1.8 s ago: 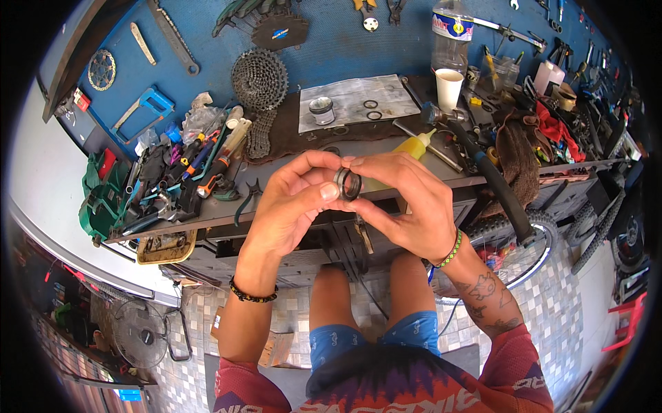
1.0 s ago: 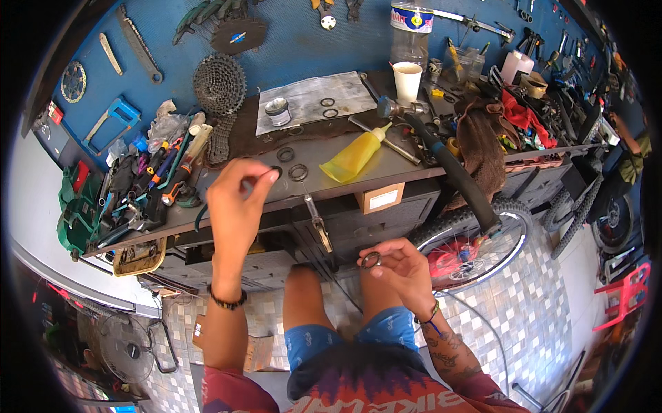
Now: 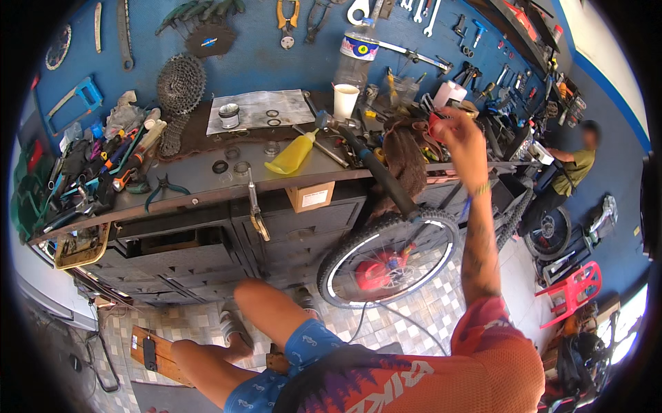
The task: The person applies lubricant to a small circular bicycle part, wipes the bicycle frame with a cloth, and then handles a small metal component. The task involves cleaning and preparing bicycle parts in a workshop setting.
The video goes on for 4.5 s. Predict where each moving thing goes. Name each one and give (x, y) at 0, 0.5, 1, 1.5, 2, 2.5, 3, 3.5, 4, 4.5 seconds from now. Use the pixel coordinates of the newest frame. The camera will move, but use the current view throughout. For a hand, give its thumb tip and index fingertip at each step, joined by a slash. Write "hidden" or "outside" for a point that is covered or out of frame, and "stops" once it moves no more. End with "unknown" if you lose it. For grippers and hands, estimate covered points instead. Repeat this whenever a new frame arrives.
brown rag: (403, 160) (403, 160) (403, 160) (403, 160) (403, 160) (403, 160) (403, 160) (431, 141) (452, 125) (478, 107)
left hand: (145, 412)/(148, 407) outside unknown
right hand: (437, 130)/(439, 114) (460, 131)/(460, 113) (238, 279)/(221, 265) (169, 358)/(155, 356) (178, 383)/(163, 381) (412, 136)/(408, 121) (418, 116)/(415, 108) (439, 145)/(435, 134) (471, 99)/(472, 97) (496, 64)/(501, 75)

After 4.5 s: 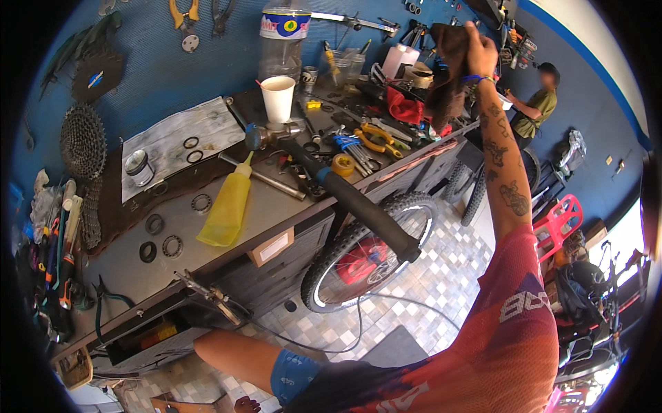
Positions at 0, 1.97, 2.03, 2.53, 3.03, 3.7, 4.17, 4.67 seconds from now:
brown rag: (447, 74) hidden (101, 40) (242, 43) (176, 75) (173, 117) stops
thin pink stick: hidden hidden hidden hidden hidden hidden (230, 83) (255, 74)
left hand: (245, 393)/(248, 392) outside outside outside outside outside outside outside

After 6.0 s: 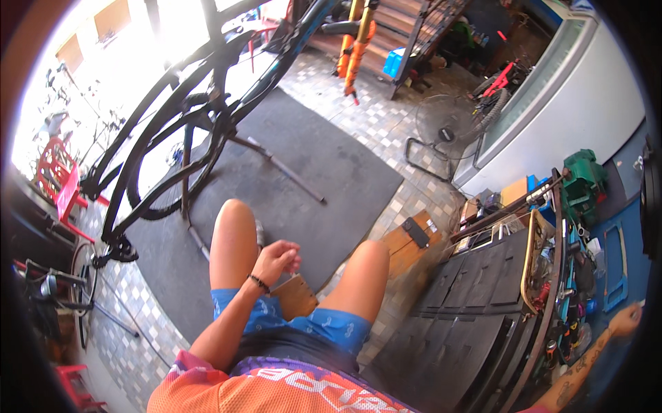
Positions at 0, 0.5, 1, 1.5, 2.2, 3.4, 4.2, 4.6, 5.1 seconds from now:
stained white cloth: hidden (310, 135) (253, 148) (252, 182) (238, 168) (253, 149) (252, 147) (242, 148) (233, 167)
left hand: (292, 251)/(296, 249) (265, 178)/(270, 176) (256, 179)/(258, 180) (254, 191)/(254, 189) (244, 193)/(245, 189) (247, 191)/(247, 190) (252, 193)/(252, 193) (250, 192)/(249, 193) (244, 195)/(245, 191)

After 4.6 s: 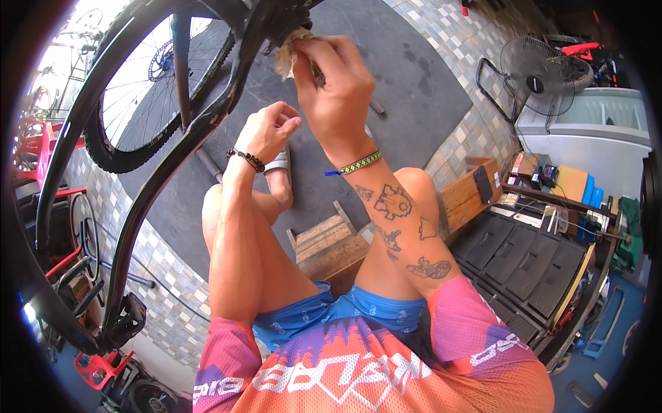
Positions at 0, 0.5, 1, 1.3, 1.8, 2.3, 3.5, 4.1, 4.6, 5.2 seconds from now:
stained white cloth: (296, 54) (274, 96) (300, 65) (303, 48) (284, 96) (286, 62) (293, 78) (283, 70) (312, 54) (316, 80)
left hand: (296, 122)/(293, 119) (284, 124)/(283, 115) (294, 121)/(291, 117) (295, 124)/(291, 120) (299, 116)/(298, 102) (306, 119)/(299, 117) (310, 120)/(303, 116) (307, 117)/(297, 110) (301, 122)/(297, 118) (302, 120)/(297, 116)
right hand: (298, 56)/(296, 45) (297, 55)/(299, 41) (325, 42)/(335, 37) (315, 27)/(330, 26) (301, 58)/(301, 56) (294, 62)/(300, 55) (310, 32)/(305, 32) (320, 28)/(297, 24) (314, 35)/(325, 26) (321, 75)/(331, 67)

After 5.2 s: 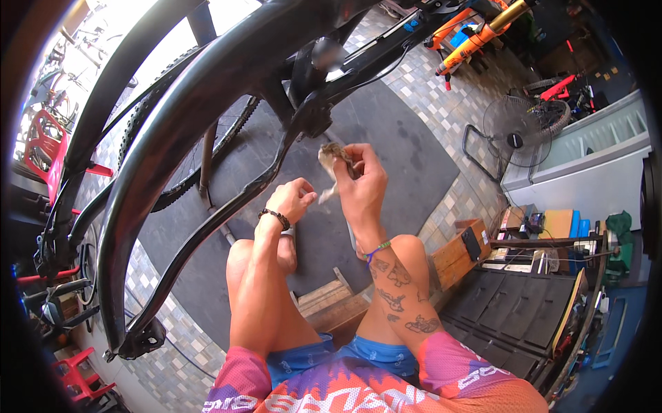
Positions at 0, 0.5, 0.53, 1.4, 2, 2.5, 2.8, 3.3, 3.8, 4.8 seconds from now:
stained white cloth: (331, 165) (301, 177) (301, 176) (311, 140) (326, 135) (324, 158) (316, 129) (312, 161) (319, 128) (310, 147)
left hand: (314, 196)/(309, 192) (296, 201)/(298, 192) (299, 201)/(301, 193) (314, 197)/(309, 193) stops
right hand: (335, 161)/(342, 155) (315, 140)/(308, 137) (321, 136)/(313, 134) (311, 149)/(312, 143) (333, 130)/(328, 124) (331, 127)/(336, 124) (326, 140)/(320, 135) (324, 133)/(331, 129) (329, 133)/(322, 125) (320, 146)/(323, 142)

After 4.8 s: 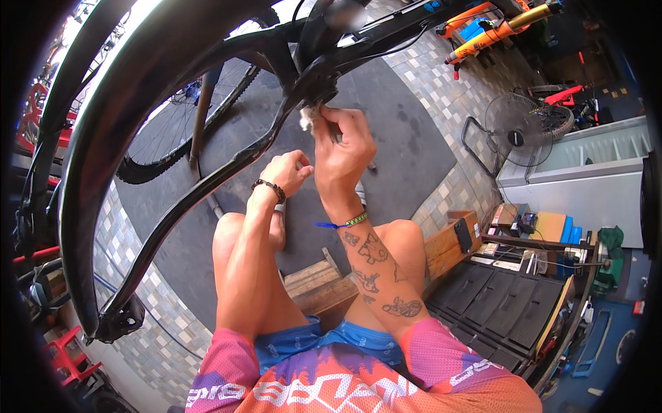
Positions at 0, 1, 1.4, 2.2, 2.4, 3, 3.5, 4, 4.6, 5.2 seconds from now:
stained white cloth: (309, 117) (325, 157) (362, 196) (456, 336) (434, 313) (410, 301) (405, 303) stops
left hand: (310, 169)/(304, 166) (321, 159)/(321, 161) (352, 181)/(354, 186) (455, 316)/(452, 318) (450, 310)/(440, 314) (424, 298)/(414, 305) (419, 298)/(412, 305) (416, 303)/(409, 306) stops
right hand: (320, 116)/(323, 112) (339, 162)/(342, 163) (374, 218)/(373, 221) (448, 360)/(461, 354) outside outside outside outside outside outside

